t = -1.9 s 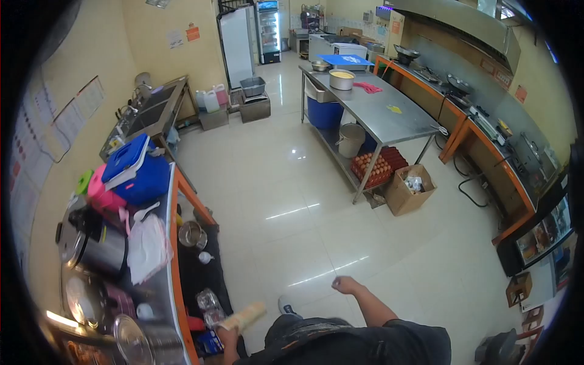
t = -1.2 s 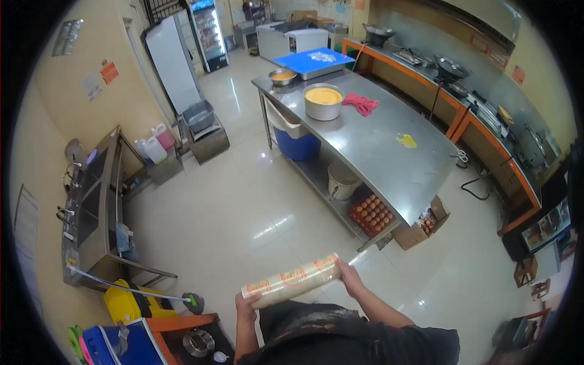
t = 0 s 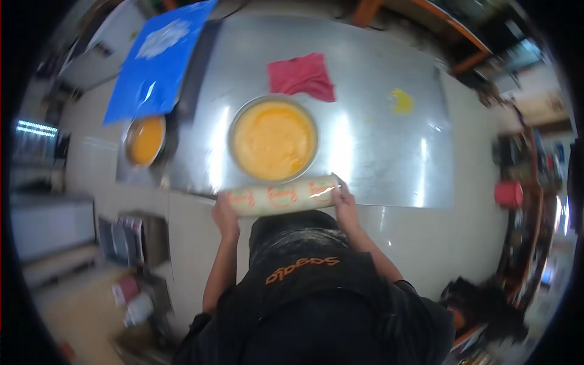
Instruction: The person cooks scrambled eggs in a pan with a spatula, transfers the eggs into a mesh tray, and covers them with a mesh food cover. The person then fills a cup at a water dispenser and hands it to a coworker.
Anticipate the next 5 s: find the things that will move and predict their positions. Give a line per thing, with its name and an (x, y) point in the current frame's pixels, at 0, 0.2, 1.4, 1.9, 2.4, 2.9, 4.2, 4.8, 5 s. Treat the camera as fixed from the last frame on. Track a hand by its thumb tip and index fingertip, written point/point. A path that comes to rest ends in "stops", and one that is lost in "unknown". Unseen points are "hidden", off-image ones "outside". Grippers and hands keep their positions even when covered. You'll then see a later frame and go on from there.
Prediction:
roll of plastic wrap: (281, 196) (277, 182) (276, 177) (276, 170) (277, 168) (273, 170) (289, 181) (355, 143) (345, 146)
left hand: (220, 193)/(233, 194) (219, 178)/(234, 180) (235, 173)/(237, 172) (241, 181)/(229, 165) (245, 184)/(238, 181) (246, 186)/(237, 182) (262, 197)/(249, 171) (340, 177)/(323, 160) (348, 165)/(327, 153)
right hand: (333, 189)/(335, 175) (331, 182)/(334, 169) (336, 167)/(330, 169) (337, 162)/(337, 167) (325, 180)/(327, 173) (332, 173)/(333, 170) (345, 192)/(349, 187) (398, 270)/(430, 259) (461, 280)/(481, 270)

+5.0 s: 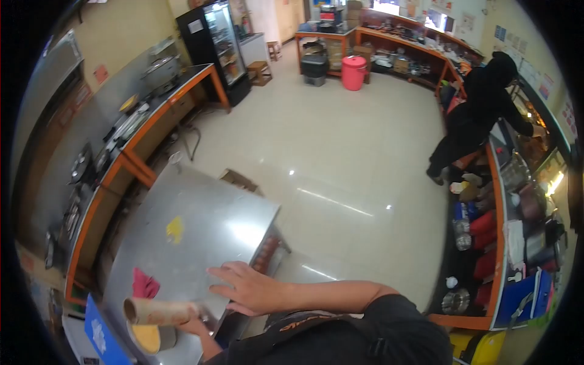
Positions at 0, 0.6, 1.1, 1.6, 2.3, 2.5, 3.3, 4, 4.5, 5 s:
left hand: (189, 308)/(175, 318) (246, 184)/(228, 180) (266, 137)/(266, 141) (234, 115)/(235, 120) (208, 117)/(209, 120) (213, 127)/(214, 129) (130, 99)/(128, 103) stops
right hand: (229, 309)/(210, 290) (346, 185)/(348, 179) (357, 150)/(359, 153) (294, 87)/(296, 90) (262, 91)/(265, 92) (234, 76)/(236, 76) (137, 90)/(137, 90) (129, 97)/(130, 97) (136, 84)/(137, 85) (130, 89)/(128, 90)

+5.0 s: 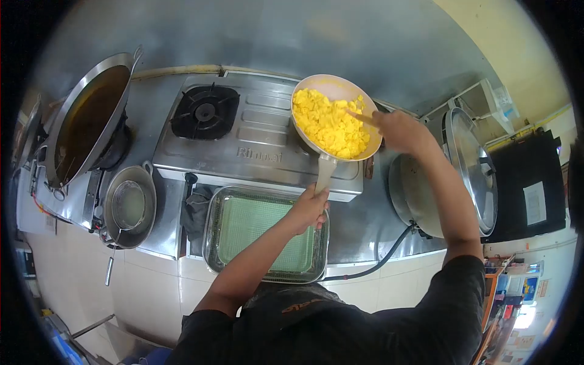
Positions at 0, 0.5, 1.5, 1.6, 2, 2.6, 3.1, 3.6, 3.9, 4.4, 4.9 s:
pink spatula with wooden handle: (361, 118) (362, 143) (358, 125) (374, 128) (357, 117) (352, 116) (356, 118) (359, 116) (349, 139) (325, 129) (374, 108)
right hand: (379, 134)/(369, 118) (406, 157)/(387, 139) (377, 141)/(375, 132) (393, 142)/(391, 134) (361, 120)/(367, 126) (372, 130)/(369, 124) (371, 137)/(371, 131) (365, 125)/(366, 127) (365, 154)/(355, 135) (343, 143)/(343, 142) (395, 116)/(392, 114)

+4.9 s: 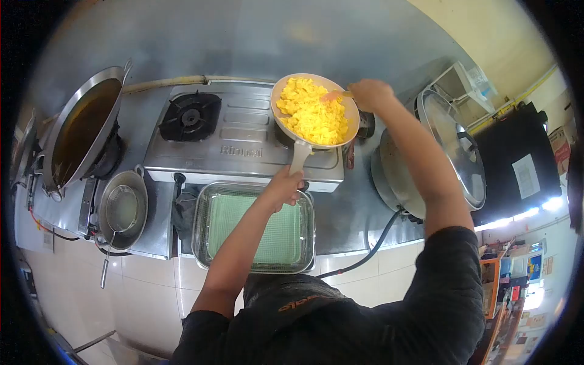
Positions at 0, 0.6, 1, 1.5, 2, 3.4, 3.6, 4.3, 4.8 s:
pink spatula with wooden handle: (341, 94) (340, 122) (355, 103) (328, 109) (335, 107) (337, 128) (343, 116) (354, 163) (243, 246)
left hand: (303, 173)/(302, 174) (303, 172)/(301, 173) (304, 173)/(303, 176) (305, 172)/(303, 173) (305, 172)/(302, 173) (309, 174)/(307, 174) (307, 175)/(305, 176) (314, 217)/(302, 192) (276, 292)/(273, 287)
right hand: (361, 99)/(360, 98) (354, 135)/(355, 131) (371, 114)/(370, 109) (332, 115)/(336, 107) (358, 112)/(356, 109) (358, 156)/(358, 145) (351, 150)/(355, 143) (345, 194)/(333, 193) (321, 168)/(293, 173)

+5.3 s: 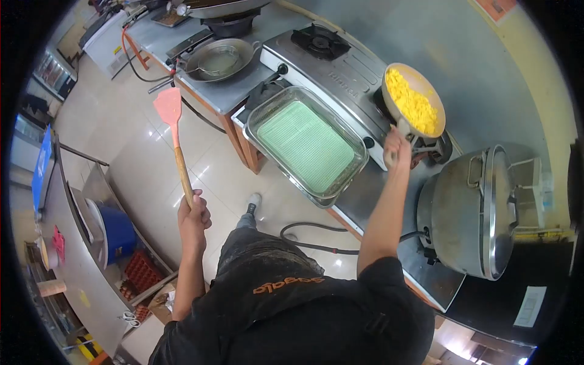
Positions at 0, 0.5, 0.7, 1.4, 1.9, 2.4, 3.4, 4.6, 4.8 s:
beige frying pan: (413, 100) (389, 116) (370, 116) (335, 117) (345, 122) (351, 116) (363, 127) (409, 99) (409, 99)
pink spatula with wooden handle: (177, 146) (180, 130) (208, 133) (248, 114) (230, 115) (218, 117) (218, 74) (248, 44) (247, 47)
scrambled eggs: (411, 101) (385, 123) (367, 125) (310, 139) (306, 142) stops
left hand: (196, 194)/(201, 192) (194, 174)/(198, 173) (218, 172)/(221, 175) (262, 146)/(256, 148) (244, 151)/(239, 153) (228, 149)/(228, 155) (224, 113)/(230, 122) (240, 81)/(244, 89) (240, 84)/(243, 92)
right hand: (396, 129)/(398, 135) (380, 192)/(377, 186) (372, 196)/(371, 189) (370, 187)/(375, 172) (371, 207)/(378, 188) (371, 212)/(380, 194) (360, 221)/(362, 217) (377, 150)/(375, 155) (372, 141)/(375, 149)

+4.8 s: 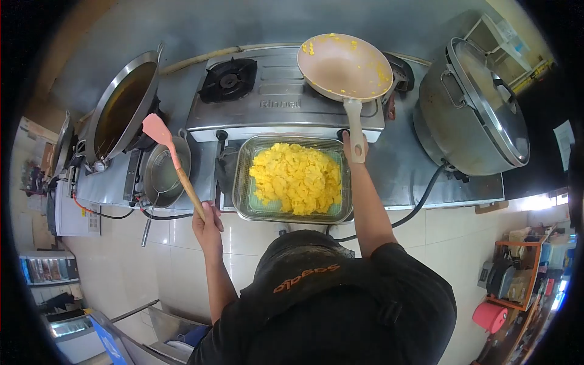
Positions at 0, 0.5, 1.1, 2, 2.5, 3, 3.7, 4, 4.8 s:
beige frying pan: (345, 68) (345, 68) (345, 68) (315, 75) (262, 200) (268, 262) (320, 281) (316, 283) (303, 274)
pink spatula with wooden handle: (178, 167) (194, 173) (409, 144) (430, 132) (284, 190) (259, 293) (369, 285) (363, 301) (338, 304)
left hand: (204, 204)/(213, 204) (220, 211)/(226, 213) (384, 205)/(380, 201) (354, 196)/(344, 199) (299, 338)/(290, 336) outside outside outside (324, 362)/(317, 358)
right hand: (345, 131)/(352, 134) (342, 139)/(350, 135) (376, 173)/(365, 167) (456, 169)/(453, 152) (334, 214)/(316, 197) (308, 284)/(282, 295) (398, 267)/(374, 270) (392, 286)/(378, 285) (366, 299)/(366, 294)

